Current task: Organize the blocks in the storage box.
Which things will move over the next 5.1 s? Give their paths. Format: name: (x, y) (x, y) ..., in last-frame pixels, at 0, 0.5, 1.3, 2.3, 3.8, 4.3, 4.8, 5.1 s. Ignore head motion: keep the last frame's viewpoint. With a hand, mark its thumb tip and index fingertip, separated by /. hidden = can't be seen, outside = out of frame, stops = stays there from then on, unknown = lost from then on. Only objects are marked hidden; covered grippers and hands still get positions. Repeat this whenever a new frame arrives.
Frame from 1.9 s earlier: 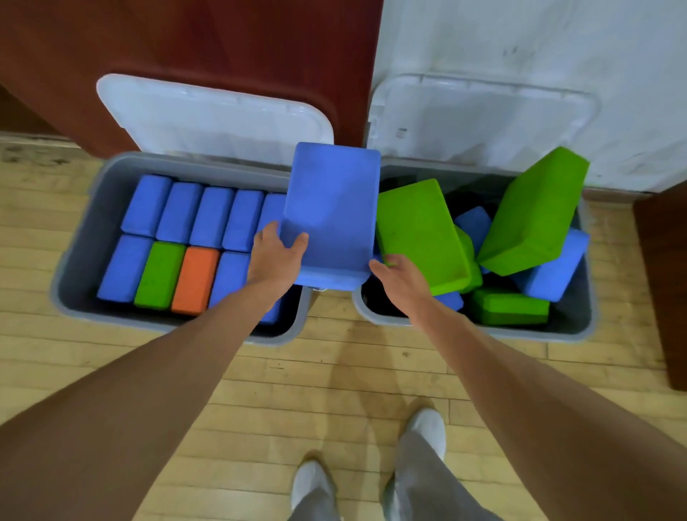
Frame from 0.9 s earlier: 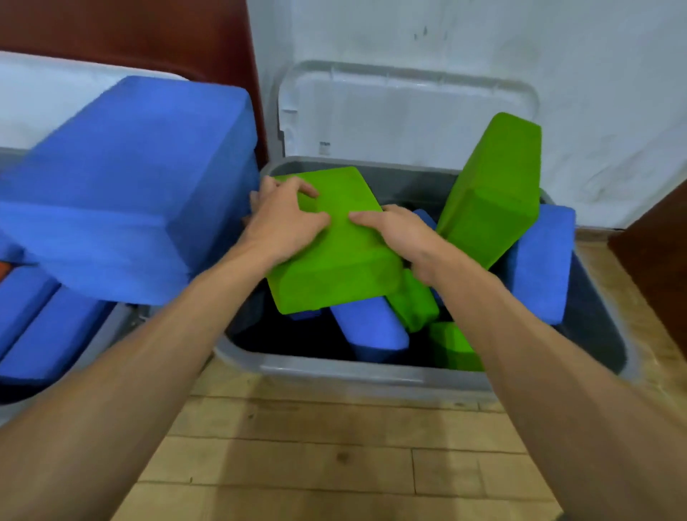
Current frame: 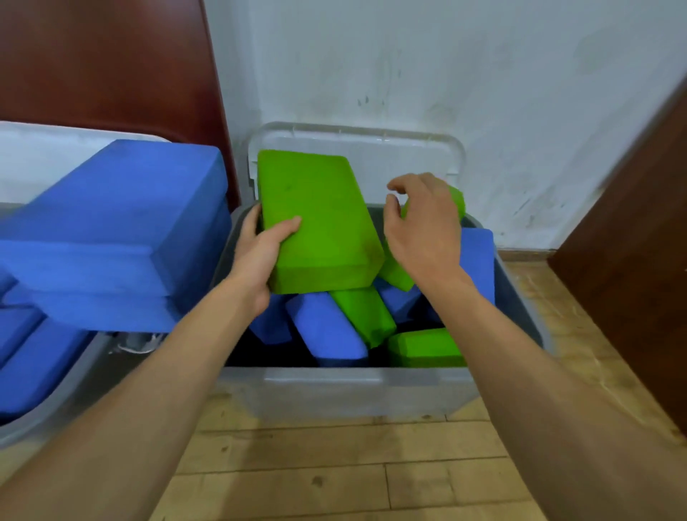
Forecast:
green foam block: (317, 222) (316, 237) (317, 301) (345, 323) (522, 273) (482, 255) (468, 234) (469, 235)
green foam block: (413, 242) (415, 232) (341, 213) (325, 237) (532, 204) (492, 191) (496, 179) (495, 178)
left hand: (299, 220)/(277, 202) (298, 240)/(271, 221) (282, 208)/(298, 220) (300, 246)/(308, 248) (502, 193)/(523, 205) (489, 176)/(452, 208) (502, 190)/(466, 202) (501, 189)/(472, 201)
right hand: (391, 190)/(393, 183) (423, 219)/(452, 209) (388, 227)/(376, 229) (399, 227)/(373, 222) (597, 213)/(574, 219) (597, 187)/(552, 217) (570, 173)/(556, 192) (563, 182)/(560, 203)

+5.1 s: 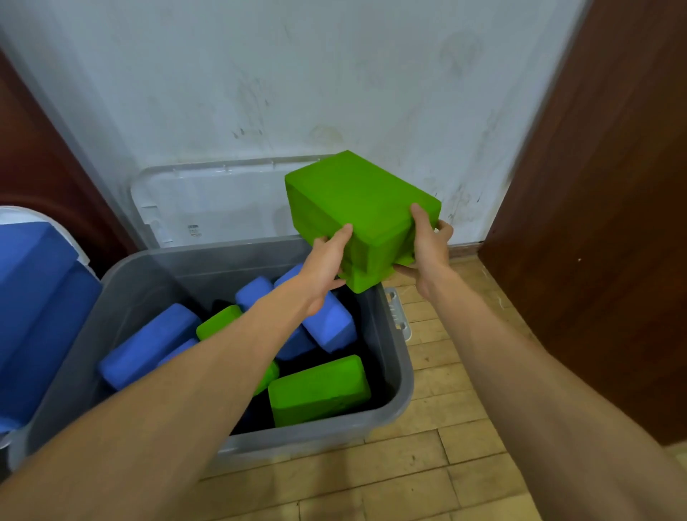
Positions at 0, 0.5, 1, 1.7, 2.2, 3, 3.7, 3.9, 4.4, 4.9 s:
green foam block: (352, 261) (340, 253) stops
green foam block: (362, 204) (359, 205) (347, 218) stops
green foam block: (319, 390) (319, 390) (319, 390) (325, 382) (276, 362) (245, 330) (177, 321) (163, 324) (161, 325) (166, 324)
blue foam block: (263, 303) (263, 303) (263, 303) (263, 303) (263, 303) (263, 303) (263, 303) (263, 303) (270, 331) (273, 331)
left hand: (350, 224)/(339, 232) (310, 249)/(315, 250) (269, 370)/(277, 364) (291, 412)/(290, 386) (223, 386)/(246, 335) (152, 355)/(204, 320) (185, 314)/(189, 291) (207, 334)/(200, 296) (191, 335)/(200, 300) (189, 342)/(208, 302)
right hand: (414, 207)/(427, 221) (438, 215)/(433, 242) (314, 374)/(346, 320) (313, 346)/(347, 318) (315, 304)/(311, 321) (303, 302)/(324, 314) (223, 308)/(239, 332) (268, 321)/(280, 332) (273, 321)/(303, 298) (268, 328)/(300, 293)

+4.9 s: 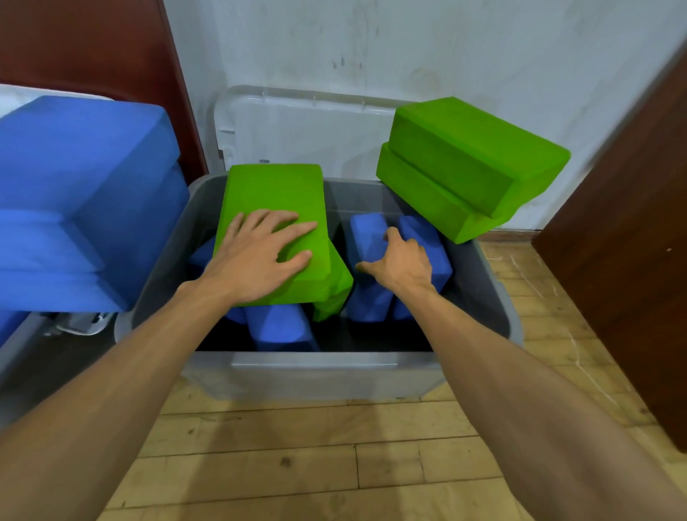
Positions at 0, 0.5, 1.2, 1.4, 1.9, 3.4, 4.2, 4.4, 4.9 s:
green foam block: (276, 233) (278, 230) (276, 228) (323, 182) (449, 232) (472, 274) stops
green foam block: (336, 287) (336, 287) (336, 287) (336, 287) (336, 287) (336, 287) (287, 265) (289, 265) (309, 303)
blue foam block: (280, 325) (280, 325) (280, 325) (280, 325) (280, 325) (280, 325) (263, 313) (255, 306) (238, 299)
blue foam block: (368, 265) (379, 265) (381, 238) stops
blue foam block: (427, 258) (429, 259) (417, 230) stops
left hand: (310, 251)/(316, 220) (317, 248)/(311, 223) (279, 225)/(272, 208) (292, 157)/(302, 169) (433, 184)/(417, 236) (301, 292)/(313, 282) (303, 301)/(262, 268) (297, 302)/(269, 265) (281, 282)/(258, 239)
right hand: (356, 264)/(388, 236) (372, 256)/(404, 240) (309, 229)/(323, 228) (326, 150)/(349, 136) (444, 126)/(446, 151) (349, 234)/(361, 231) (299, 271)/(310, 234) (297, 273)/(317, 231) (320, 287)/(345, 207)

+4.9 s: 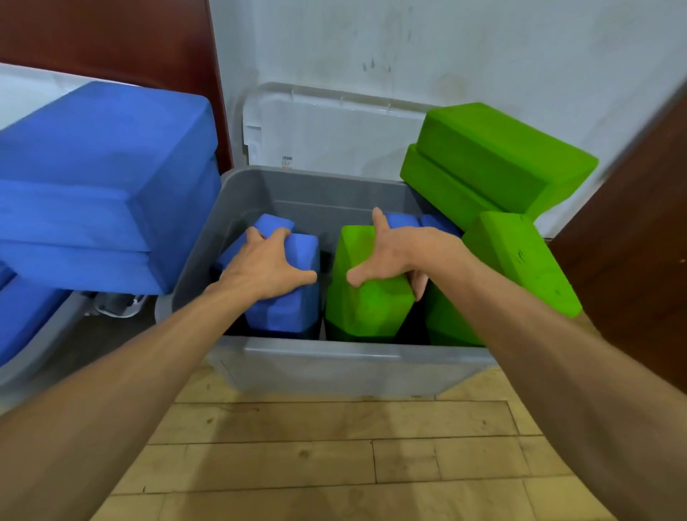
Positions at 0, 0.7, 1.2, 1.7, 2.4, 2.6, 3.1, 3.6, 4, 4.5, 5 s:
green foam block: (513, 269) (513, 269) (513, 269) (513, 269) (513, 269) (513, 269) (513, 269) (499, 276) stops
green foam block: (370, 285) (419, 302) (428, 302) (468, 278) (372, 254) (376, 254) (405, 251) (412, 265) (414, 244) (408, 269) (403, 276)
blue foam block: (287, 284) (328, 296) (337, 297) (376, 289) (330, 281) stops
left hand: (313, 273)/(289, 230) (347, 299)/(321, 249) (349, 296)/(318, 251) (361, 297)/(340, 263) (346, 293)/(337, 254) (351, 292)/(343, 255) (376, 285)/(384, 254) (414, 306)/(383, 261) (409, 280)/(385, 247) (417, 255)/(378, 249) (418, 254)/(386, 257)
right hand: (352, 279)/(377, 203) (368, 293)/(400, 246) (367, 292)/(393, 264) (386, 275)/(385, 256) (373, 296)/(381, 267) (373, 292)/(378, 265) (419, 242)/(412, 229) (473, 247)/(530, 207) (468, 258)/(516, 205) (475, 258)/(520, 218) (463, 252)/(512, 210)

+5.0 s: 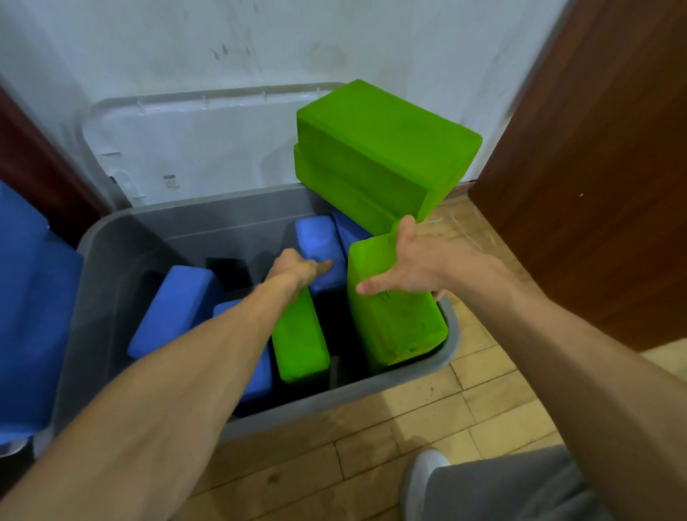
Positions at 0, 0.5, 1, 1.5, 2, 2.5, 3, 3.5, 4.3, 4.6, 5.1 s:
green foam block: (395, 301) (389, 313) (385, 319) (391, 315) (403, 310) (399, 313) (322, 323) stops
green foam block: (298, 333) (295, 337) (295, 344) (283, 329) (328, 324) (339, 331) (304, 324) stops
blue foam block: (247, 354) (247, 354) (247, 354) (247, 354) (247, 354) (247, 354) (247, 354) (245, 353) (288, 346) stops
blue foam block: (174, 309) (174, 309) (174, 309) (174, 309) (174, 309) (174, 309) (180, 317) (184, 312) (245, 346) stops
left hand: (333, 263)/(305, 269) (305, 270)/(288, 259) (336, 324)/(280, 285) (318, 315)/(275, 261) (370, 313)/(328, 250) (342, 327)/(324, 274) (173, 330)/(178, 302) (194, 342)/(163, 318) (265, 369)/(210, 326) (257, 379)/(215, 333) (119, 292)/(154, 279)
right hand: (357, 285)/(405, 215) (358, 293)/(387, 232) (340, 281)/(334, 259) (347, 290)/(338, 240) (355, 271)/(346, 245) (367, 284)/(363, 238) (228, 316)/(238, 287) (215, 370)/(244, 295) (274, 352)/(282, 294) (277, 343)/(281, 292) (204, 296)/(210, 279)

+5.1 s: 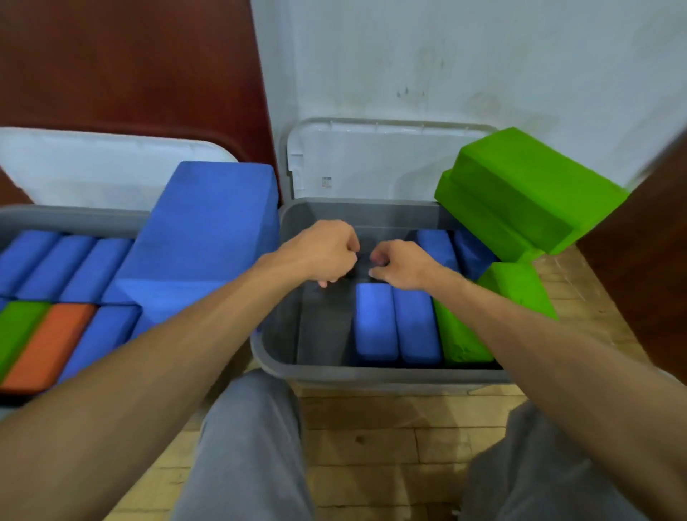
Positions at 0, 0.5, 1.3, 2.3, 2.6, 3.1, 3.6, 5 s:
blue foam block: (202, 231) (210, 233) (307, 161) (427, 222) (431, 225) (426, 232) (415, 243) (415, 243)
blue foam block: (172, 306) (172, 306) (172, 306) (172, 306) (172, 306) (172, 306) (225, 267) (375, 220)
left hand: (346, 253)/(357, 251) (223, 221)/(223, 205) (300, 148)/(292, 131) (405, 218)/(393, 207) (407, 213)/(396, 213) (379, 229)/(386, 227) (225, 255)/(208, 229) (376, 207)/(376, 215)
right hand: (372, 272)/(372, 261) (241, 223)/(260, 247) (347, 125)/(332, 140) (426, 202)/(436, 201) (433, 217)/(433, 215) (426, 228)/(429, 220) (279, 235)/(292, 262) (383, 202)/(391, 198)

